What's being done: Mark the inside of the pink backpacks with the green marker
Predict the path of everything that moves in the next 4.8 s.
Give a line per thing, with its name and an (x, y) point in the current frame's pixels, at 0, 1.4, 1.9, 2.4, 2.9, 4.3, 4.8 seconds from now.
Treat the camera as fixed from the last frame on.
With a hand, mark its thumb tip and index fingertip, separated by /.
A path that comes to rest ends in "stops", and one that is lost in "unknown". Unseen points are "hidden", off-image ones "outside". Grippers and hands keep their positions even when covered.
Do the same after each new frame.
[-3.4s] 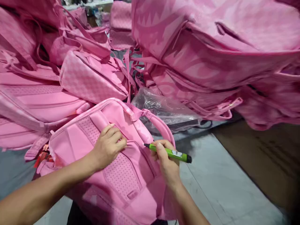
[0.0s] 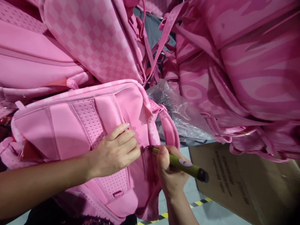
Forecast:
green marker: (177, 163) hidden outside outside (147, 224) (137, 141) (160, 181)
pink backpack: (91, 153) hidden outside outside (115, 213) (123, 189) (119, 192)

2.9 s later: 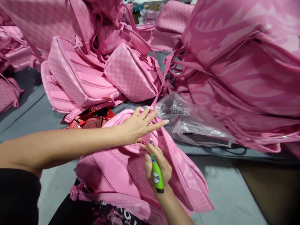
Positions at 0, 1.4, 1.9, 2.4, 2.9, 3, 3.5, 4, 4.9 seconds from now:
green marker: (156, 169) (153, 133) (166, 146) (149, 142) (150, 143) (151, 144) (149, 143) (149, 147) (124, 162)
pink backpack: (136, 167) (142, 162) (139, 161) (133, 156) (131, 157) (132, 157) (132, 157) (135, 161) (138, 175)
left hand: (143, 141)/(166, 121) (137, 129)/(151, 113) (137, 128)/(144, 111) (137, 124)/(143, 113) (137, 126)/(143, 113) (137, 126)/(143, 113) (138, 126)/(143, 114) (130, 130)/(143, 114) (105, 140)/(120, 118)
right hand: (149, 153)/(152, 144) (151, 136)/(153, 121) (155, 139)/(155, 135) (142, 139)/(142, 136) (142, 138)/(142, 137) (142, 138)/(142, 137) (143, 137)/(142, 138) (141, 140)/(140, 142) (116, 157)/(114, 157)

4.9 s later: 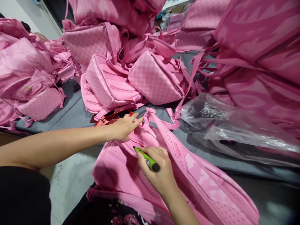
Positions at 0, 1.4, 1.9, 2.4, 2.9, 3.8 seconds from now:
green marker: (147, 159) (139, 145) (137, 146) (137, 144) stops
pink backpack: (162, 178) (145, 156) (149, 156) (152, 153) (148, 151) (148, 152)
left hand: (127, 138)/(143, 119) (126, 132)/(135, 114) (127, 132)/(135, 113) (127, 132)/(135, 111) (127, 131)/(135, 113) (127, 132)/(135, 114)
right hand: (140, 153)/(138, 153) (131, 140)/(132, 137) (130, 144)/(130, 138) (131, 143)/(131, 136) stops

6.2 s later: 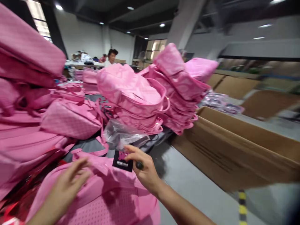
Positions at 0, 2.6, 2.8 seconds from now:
green marker: (139, 165) (61, 196) (60, 200)
pink backpack: (101, 194) (93, 195) (93, 196)
right hand: (133, 162)/(126, 161) (58, 202)/(53, 199) (59, 205)/(58, 199)

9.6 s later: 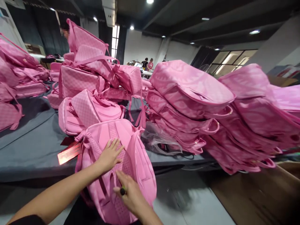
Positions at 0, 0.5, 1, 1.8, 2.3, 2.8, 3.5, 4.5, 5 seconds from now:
green marker: (123, 190) (152, 162) (145, 158) (158, 150) (151, 147) (151, 145) (154, 147) (153, 146) hidden
pink backpack: (117, 169) (118, 163) (123, 159) (121, 153) (118, 150) (117, 149) (118, 149) (126, 154) (125, 152)
left hand: (124, 161)/(126, 147) (131, 145)/(133, 141) (137, 138)/(131, 135) (139, 149)/(137, 148) (137, 146)/(136, 148) (137, 145)/(135, 148) (137, 145)/(135, 148) (137, 144)/(135, 147) (137, 141)/(131, 137)
right hand: (115, 186)/(114, 168) (147, 159)/(151, 151) (141, 156)/(146, 149) (152, 147)/(150, 149) (144, 145)/(144, 146) stops

